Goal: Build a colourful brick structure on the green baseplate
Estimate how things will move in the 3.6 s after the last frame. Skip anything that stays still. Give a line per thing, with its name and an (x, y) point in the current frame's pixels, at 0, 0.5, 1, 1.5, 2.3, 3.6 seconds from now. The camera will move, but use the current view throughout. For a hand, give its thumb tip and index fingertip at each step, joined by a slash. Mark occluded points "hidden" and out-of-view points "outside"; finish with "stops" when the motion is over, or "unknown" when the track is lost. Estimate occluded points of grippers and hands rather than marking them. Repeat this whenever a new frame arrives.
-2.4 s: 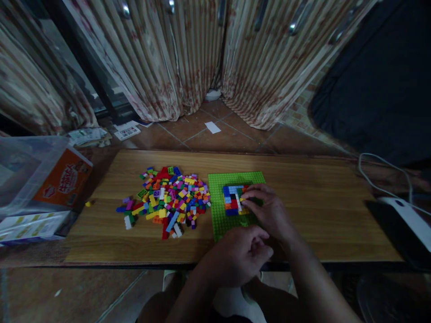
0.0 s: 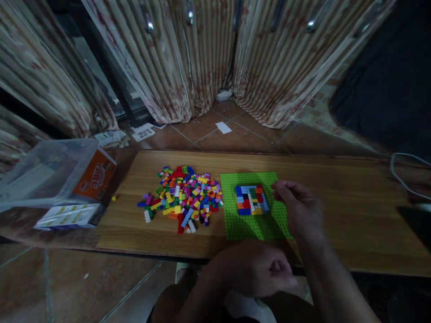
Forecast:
small yellow brick: hidden hidden hidden (197, 206) (266, 189) (255, 203)
left hand: (300, 289)/(297, 290) outside unknown
right hand: (277, 184)/(276, 187) (227, 205)/(220, 200) (211, 207)/(207, 200) (197, 208)/(194, 205) (267, 191)/(265, 191) (254, 202)/(262, 200)

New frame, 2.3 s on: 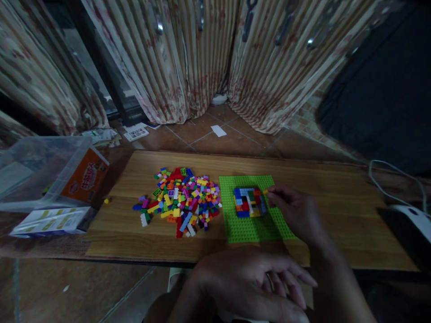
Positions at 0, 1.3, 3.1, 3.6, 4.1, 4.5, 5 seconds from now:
small yellow brick: (265, 192) (254, 205) stops
small blue brick: hidden hidden (205, 210) (231, 193) (266, 206) (259, 205) (260, 206)
left hand: outside/(322, 290) outside/(314, 280) unknown
right hand: (266, 194)/(264, 193) (253, 204)/(261, 203) (206, 210)/(200, 208) (234, 197)/(230, 193) (270, 208)/(268, 201) (264, 209)/(262, 205) (265, 203)/(262, 206)

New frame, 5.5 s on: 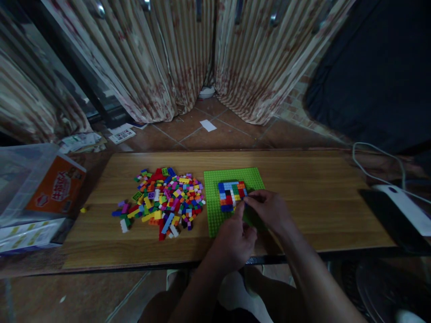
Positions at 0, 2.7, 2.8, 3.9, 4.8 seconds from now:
white rectangular brick: (174, 231) (179, 228) (185, 222) (241, 202) (243, 202)
right hand: (245, 198)/(245, 199) (185, 229)/(188, 229) (190, 226)/(192, 226) (243, 208)/(244, 210) (249, 198)/(247, 197)

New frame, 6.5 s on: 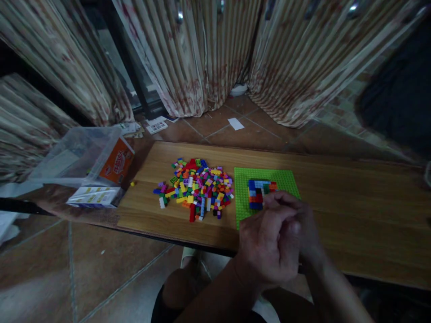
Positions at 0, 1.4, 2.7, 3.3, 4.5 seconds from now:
left hand: (296, 230)/(301, 215) (252, 197)/(257, 195) (285, 225)/(276, 202) (287, 228)/(276, 204) (157, 171)/(155, 172)
right hand: (269, 202)/(269, 208) (226, 211)/(224, 214) (284, 203)/(286, 208) (280, 201)/(282, 209) (233, 220)/(232, 223)

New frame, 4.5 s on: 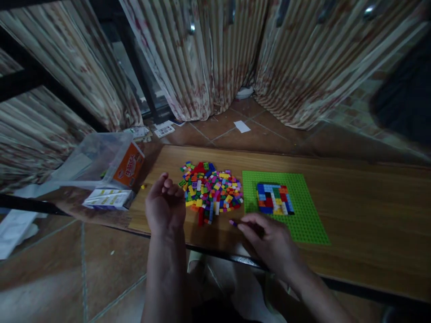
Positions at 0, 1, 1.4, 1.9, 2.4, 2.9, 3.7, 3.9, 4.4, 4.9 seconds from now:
long light blue brick: (211, 211) (215, 204) (222, 210) (267, 207) (271, 211) stops
left hand: (168, 175)/(166, 176) (160, 180)/(157, 178) (171, 181)/(169, 176) (249, 200)/(251, 199) (262, 215)/(264, 207) (265, 211)/(268, 210) (263, 210)/(265, 220) (264, 211)/(264, 220) (263, 208)/(260, 195) (195, 177)/(193, 176)
right hand: (243, 225)/(241, 228) (220, 211)/(216, 203) (229, 215)/(224, 208) (280, 210)/(273, 208) (284, 212)/(278, 210) (284, 211)/(282, 210) (281, 206)/(285, 204) (281, 206)/(285, 204) (312, 192)/(304, 198) (267, 204)/(263, 205)

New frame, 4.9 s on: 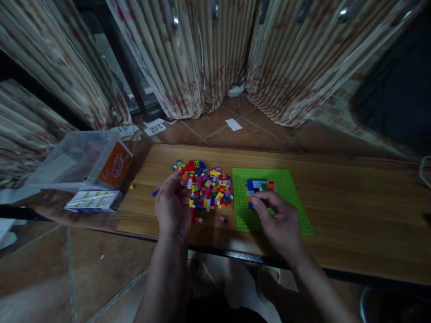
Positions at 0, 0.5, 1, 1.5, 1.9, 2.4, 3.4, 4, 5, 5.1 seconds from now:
narrow white brick: (190, 184) (190, 184) (190, 184) (190, 184) (190, 184) (183, 185) (271, 201) (266, 196) stops
left hand: (183, 175)/(182, 175) (160, 176)/(159, 176) (140, 177)/(140, 177) (132, 179)/(134, 178) (130, 180)/(130, 177) (124, 181)/(124, 179) (170, 175)/(169, 173) stops
right hand: (255, 200)/(251, 201) (226, 205)/(220, 200) (204, 202)/(201, 188) (210, 200)/(205, 198) (195, 195)/(191, 189) (182, 188)/(179, 189) (277, 198)/(276, 193) (270, 197)/(267, 199) (269, 203)/(264, 198) (268, 203)/(263, 198)

